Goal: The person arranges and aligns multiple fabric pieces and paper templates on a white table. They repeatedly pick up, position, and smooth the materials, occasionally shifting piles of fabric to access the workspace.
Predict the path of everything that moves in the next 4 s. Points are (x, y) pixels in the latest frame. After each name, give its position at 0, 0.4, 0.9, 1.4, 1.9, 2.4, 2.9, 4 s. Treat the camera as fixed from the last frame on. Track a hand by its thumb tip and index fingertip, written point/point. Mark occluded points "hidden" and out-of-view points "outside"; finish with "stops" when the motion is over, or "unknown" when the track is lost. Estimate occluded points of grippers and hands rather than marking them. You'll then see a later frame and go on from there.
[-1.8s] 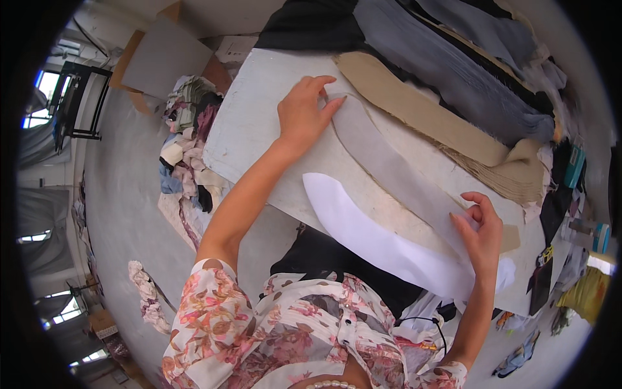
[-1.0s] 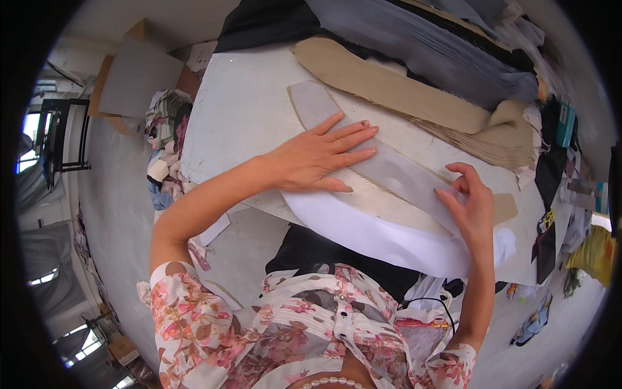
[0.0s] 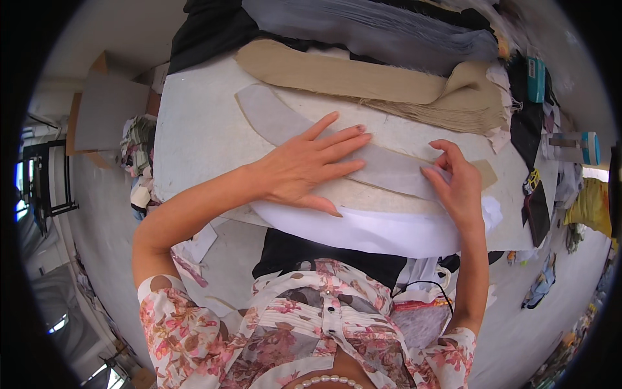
translucent white interfacing strip: (350, 163) (362, 165) (362, 166) (361, 160) (360, 154) stops
beige curved fabric strip: (358, 78) (358, 78) (358, 78) (358, 78) (358, 78) (358, 78) (350, 79) (368, 153)
left hand: (336, 221)/(372, 163) (352, 229)/(395, 182) (363, 233)/(408, 188) unknown
right hand: (426, 173)/(434, 146) (459, 189)/(466, 160) (469, 179)/(481, 153) (499, 170)/(502, 162) (494, 146)/(487, 157) (299, 59)/(300, 49) (292, 47)/(292, 44) (478, 201)/(494, 187)

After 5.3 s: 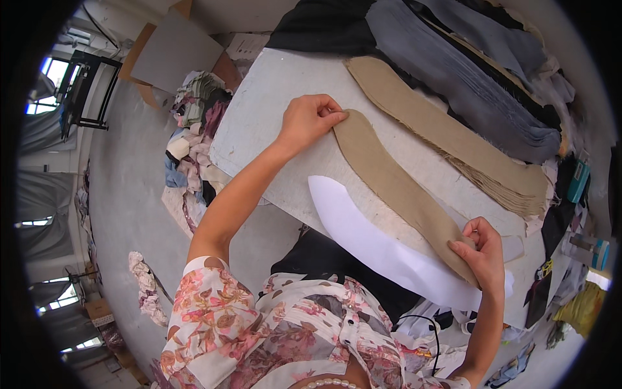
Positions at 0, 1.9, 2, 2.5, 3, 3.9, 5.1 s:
beige curved fabric strip: (400, 193) (417, 202) (418, 202) (418, 198) (418, 201) (414, 201) (511, 248)
translucent white interfacing strip: (384, 255) (384, 255) (384, 255) (384, 255) (384, 255) (384, 255) (414, 249)
left hand: (343, 116)/(336, 115) (399, 256)/(443, 223) (400, 256)/(443, 222) (422, 272)/(467, 244) (423, 273)/(464, 244) unknown
right hand: (449, 246)/(464, 237) (478, 245)/(489, 232) (479, 243)/(490, 231) (475, 237)/(489, 224) (496, 243)/(510, 232) (516, 247)/(527, 239) (358, 209)/(364, 206)

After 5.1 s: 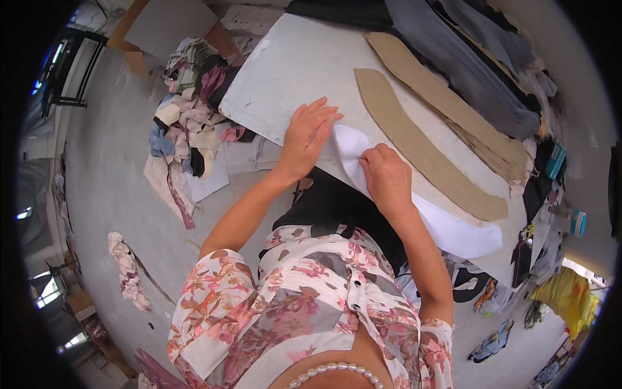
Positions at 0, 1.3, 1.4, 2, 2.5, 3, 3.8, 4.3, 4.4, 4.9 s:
translucent white interfacing strip: (408, 206) (452, 198) (464, 201) (405, 154) (407, 153) (409, 157) (408, 163) stops
left hand: (333, 126)/(338, 115) (427, 138)/(429, 139) (426, 139)/(427, 137) (352, 78)/(347, 78) (359, 84)/(362, 64) (396, 144)/(414, 113) (403, 204)/(437, 174) (423, 223)/(459, 198) stops
right hand: (361, 164)/(367, 161) (488, 252)/(499, 221) (500, 262)/(514, 233) (450, 195)/(459, 172) (449, 188)/(457, 165) (447, 185)/(457, 162) (458, 197)/(471, 174) (468, 202)/(482, 182) (472, 206)/(487, 185) (491, 217)/(506, 202)

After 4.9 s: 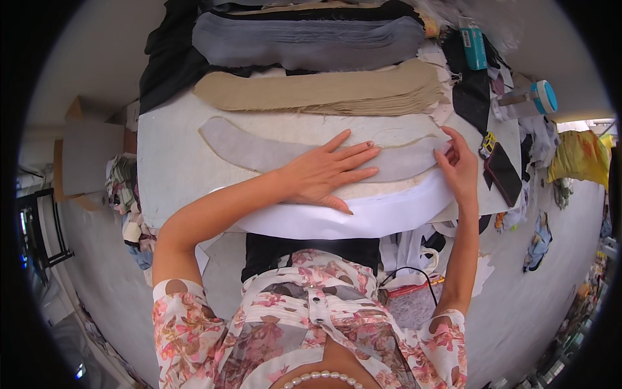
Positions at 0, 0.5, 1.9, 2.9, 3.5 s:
beige curved fabric strip: (319, 89) (319, 89) (311, 93) (311, 176) (307, 157)
right hand: (436, 155)/(443, 129) (447, 142)/(450, 137) (239, 82)/(238, 78) (387, 209)/(397, 193) (363, 181)/(374, 166)

